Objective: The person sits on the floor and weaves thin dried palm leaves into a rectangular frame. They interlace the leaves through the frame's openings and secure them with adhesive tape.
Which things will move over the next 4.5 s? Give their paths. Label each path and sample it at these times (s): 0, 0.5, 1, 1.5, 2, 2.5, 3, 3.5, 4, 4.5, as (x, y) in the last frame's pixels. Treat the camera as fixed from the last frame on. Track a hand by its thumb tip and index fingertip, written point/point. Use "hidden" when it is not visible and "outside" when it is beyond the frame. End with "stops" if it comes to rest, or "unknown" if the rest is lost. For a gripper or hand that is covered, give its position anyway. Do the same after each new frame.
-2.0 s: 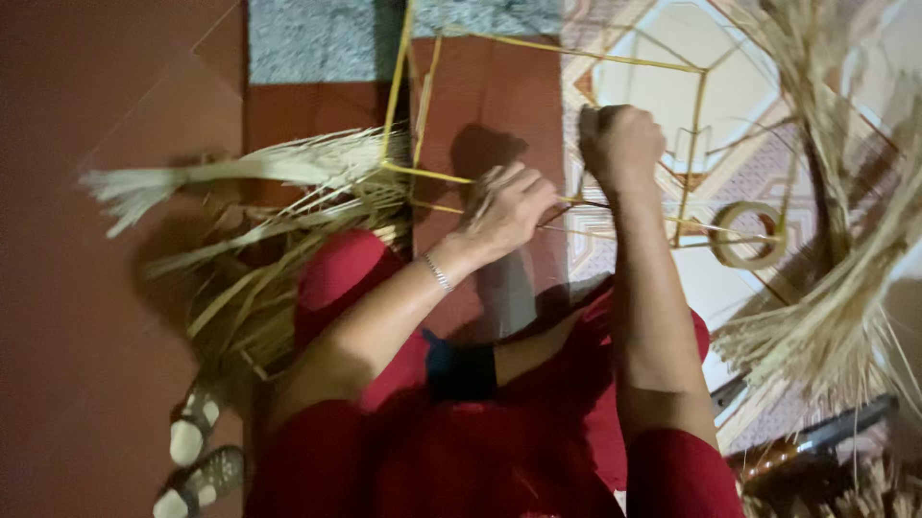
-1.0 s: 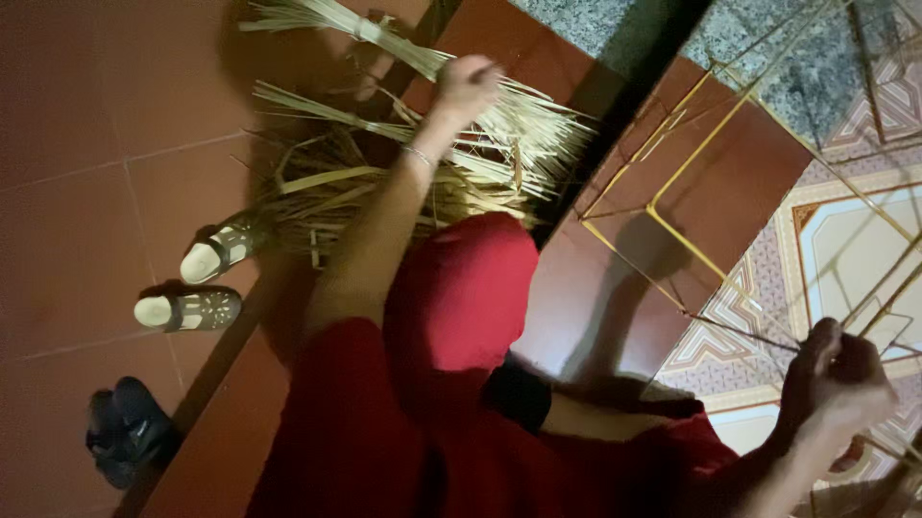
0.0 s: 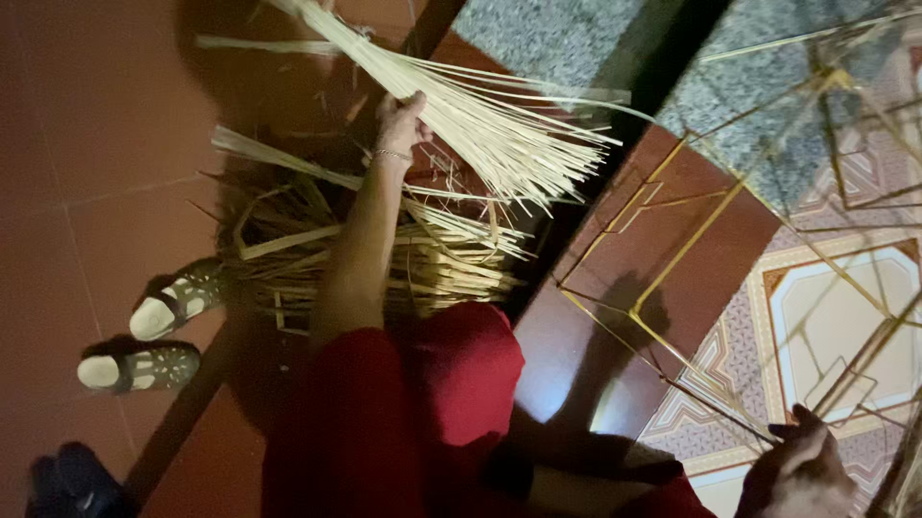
tied bundle of thin pale sticks: (401, 79) (503, 23) (797, 334) (802, 368) outside outside outside outside outside outside
thin pale stick: hidden hidden hidden hidden hidden hidden hidden outside (750, 432) (845, 400)
left hand: (423, 95)/(417, 97) (497, 86)/(486, 67) (678, 207)/(685, 211) (728, 219)/(801, 236) (801, 431)/(820, 440) outside outside outside (619, 372)/(612, 362) (597, 394)/(600, 373)
right hand: (810, 415)/(791, 407) (789, 418)/(824, 419) outside outside outside outside outside outside outside outside

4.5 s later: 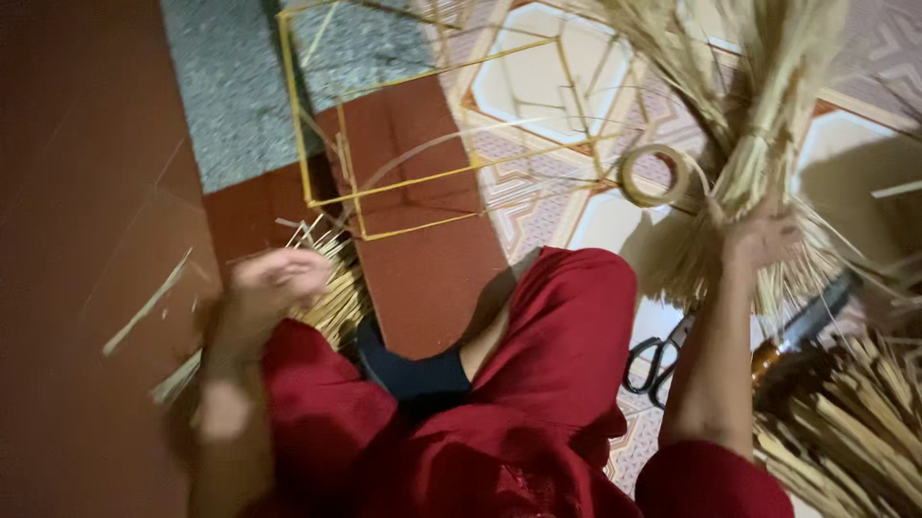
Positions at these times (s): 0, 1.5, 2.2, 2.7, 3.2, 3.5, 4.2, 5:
tied bundle of thin pale sticks: (764, 129) (686, 211) stops
yellow rectangular wire frame: (454, 101) (454, 101) (454, 101) (454, 101) (454, 101) (454, 101) (454, 101) (465, 121)
thin pale stick: (439, 140) (428, 294) stops
flat tan palm leaf strip: hidden hidden (438, 262) (501, 239) (514, 241) (483, 232) (476, 261) (422, 242)
left hand: (316, 278)/(321, 267) (343, 279)/(341, 260) (410, 286)/(412, 285) (401, 290)/(406, 297) (395, 296)/(403, 294) (376, 285)/(378, 296) (374, 266)/(372, 262) (343, 205)/(345, 200)
right hand: (702, 202)/(767, 183) (480, 277)/(483, 268) (461, 243)/(456, 246) (602, 183)/(595, 188) (633, 180)/(627, 177) (608, 187)/(612, 169) (473, 192)/(477, 195) (378, 218)/(383, 219)

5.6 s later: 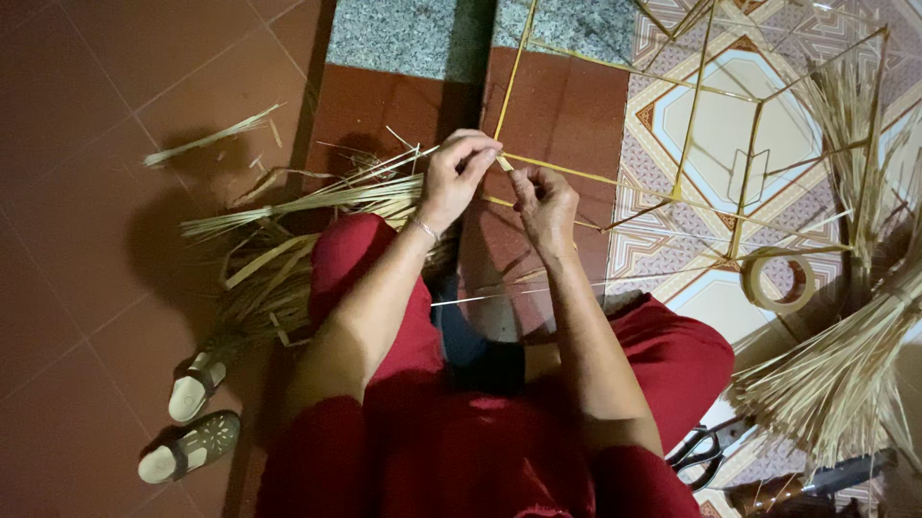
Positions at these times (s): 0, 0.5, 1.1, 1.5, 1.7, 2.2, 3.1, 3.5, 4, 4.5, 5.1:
yellow rectangular wire frame: (680, 129) (680, 128) (680, 124) (684, 132) (684, 135) (692, 131) (694, 131) (694, 157) stops
flat tan palm leaf strip: (513, 173) (548, 199) (554, 122) (516, 195) (520, 196) (582, 151) (514, 196) (514, 234) (509, 232) (510, 227) (506, 174)
left hand: (491, 150)/(494, 144) (482, 150)/(495, 143) (491, 157)/(503, 151) (508, 164)/(508, 167) (511, 167)/(515, 158) (512, 172)/(520, 156) (505, 164)/(508, 137) (510, 240)/(506, 239) (502, 241)/(502, 242) (493, 228)/(490, 229) (455, 195)/(455, 205)
right hand: (516, 175)/(518, 179) (542, 152)/(526, 147) (669, 60)/(621, 56) (518, 209)/(534, 188) (512, 210)/(515, 211) (611, 87)/(576, 105) (511, 211)/(510, 210) (522, 249)/(518, 248) (520, 245)/(517, 245) (517, 239)/(518, 242) (560, 221)/(568, 210)

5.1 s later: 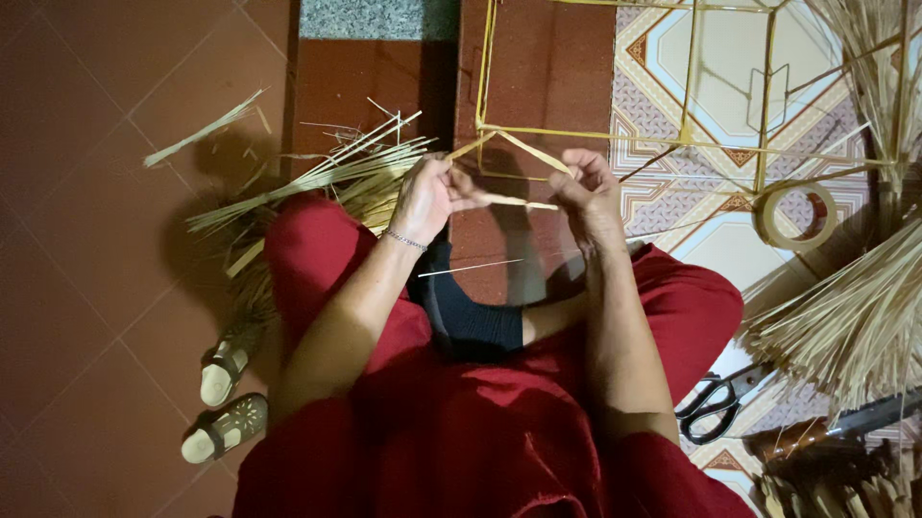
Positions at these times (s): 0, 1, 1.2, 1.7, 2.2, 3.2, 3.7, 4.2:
thin pale stick: (569, 252) (569, 252) (569, 252) (604, 240) (368, 179) (479, 37) (506, 42) (497, 45)
flat tan palm leaf strip: (497, 134) (490, 140) (501, 159) (506, 156) (502, 149) (526, 181) (517, 165) (528, 164)
left hand: (445, 162)/(446, 173) (454, 244)/(460, 254) (518, 271)/(523, 278) (493, 261)/(487, 255) (206, 231)/(172, 178) (498, 53)/(505, 51) (522, 91)/(518, 95) (512, 82)/(504, 76)
right hand: (560, 178)/(567, 165) (568, 178)/(590, 148) (536, 191)/(543, 182) (525, 195)/(523, 195) (539, 184)/(535, 180) (526, 206)/(539, 185) (505, 163)/(510, 166) (525, 177)/(532, 170)

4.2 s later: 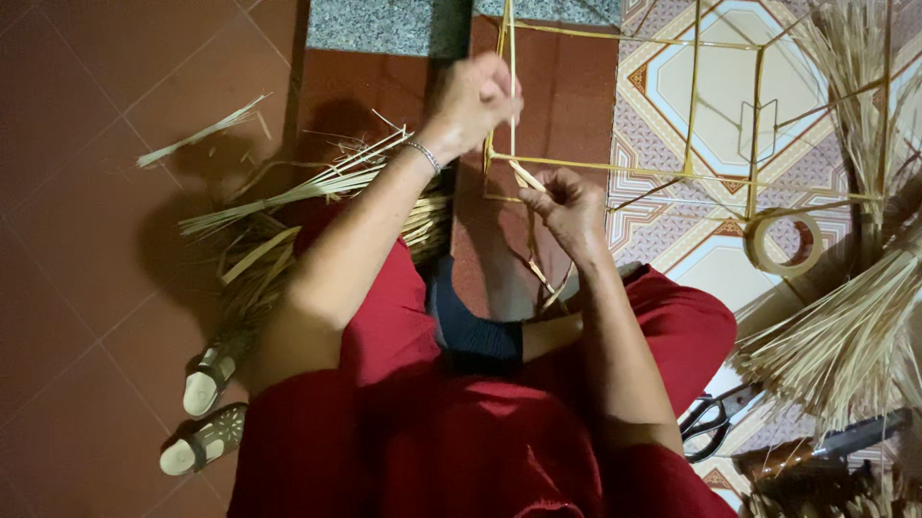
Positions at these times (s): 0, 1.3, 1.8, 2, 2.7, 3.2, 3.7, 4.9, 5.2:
yellow rectangular wire frame: (681, 109) (682, 108) (691, 101) (689, 101) (687, 105) (696, 105) stops
thin pale stick: (513, 72) (526, 81) (491, 58) (494, 61) (519, 76) (514, 70) (527, 87) (551, 73) (560, 76)
flat tan palm leaf strip: (527, 180) (518, 179) (518, 180) (534, 118) (507, 174) (510, 178) (530, 156) (517, 162) (524, 153)
left hand: (514, 101)/(507, 95) (512, 146)/(512, 133) (512, 147)/(515, 134) (512, 146)/(516, 137) (510, 148)/(510, 143) (519, 149)/(515, 135) (525, 170)/(529, 140) (512, 160)/(526, 140) (523, 164)/(529, 144)
right hand: (524, 193)/(531, 186) (546, 157)/(560, 157) (539, 104)/(557, 88) (529, 150)/(550, 163) (512, 193)/(533, 179) (503, 198)/(503, 205) (571, 136)/(587, 140) (560, 145)/(568, 144) (556, 120)/(564, 114)

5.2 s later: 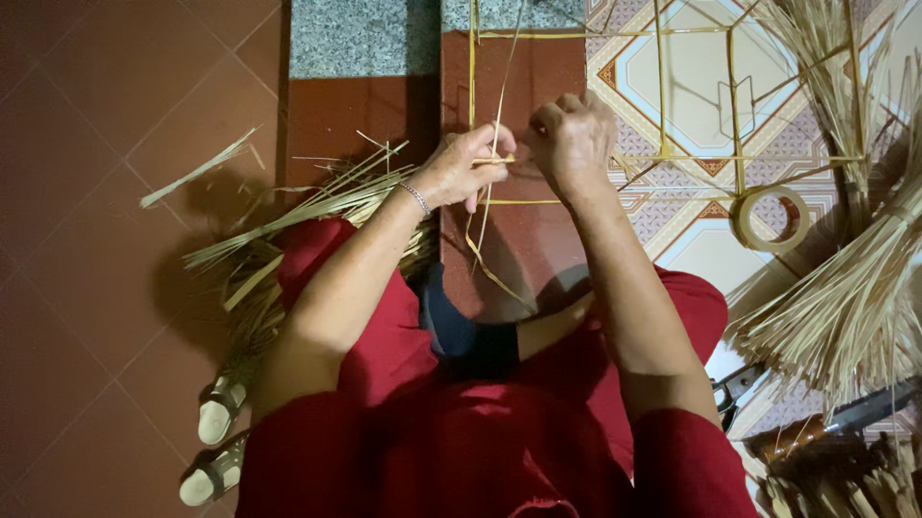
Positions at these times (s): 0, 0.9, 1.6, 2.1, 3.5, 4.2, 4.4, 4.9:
yellow rectangular wire frame: (658, 98) (656, 95) (654, 92) (631, 105) (590, 78) (675, 104) stops
thin pale stick: (503, 89) (496, 85) (497, 94) (500, 120) (500, 40) (527, 122) stops
flat tan palm leaf strip: (501, 161) (498, 162) (511, 169) (511, 177) (493, 181) (553, 180) (553, 180) (541, 181)
thin pale stick: hidden hidden hidden hidden (609, 322) (564, 236) (576, 174) (534, 69)
left hand: (501, 171)/(505, 152) (494, 166)/(506, 141) (507, 158)/(510, 162) (504, 153)/(510, 146) (495, 149)/(488, 123) (567, 278)/(569, 277) (546, 239)/(540, 241) (523, 24)/(525, 13)
right hand: (529, 125)/(535, 119) (534, 138)/(542, 138) (517, 185)/(522, 184) (559, 212)/(565, 206) (542, 352)/(533, 353) (456, 348)/(455, 347) (480, 321)/(482, 318) (534, 225)/(544, 204)

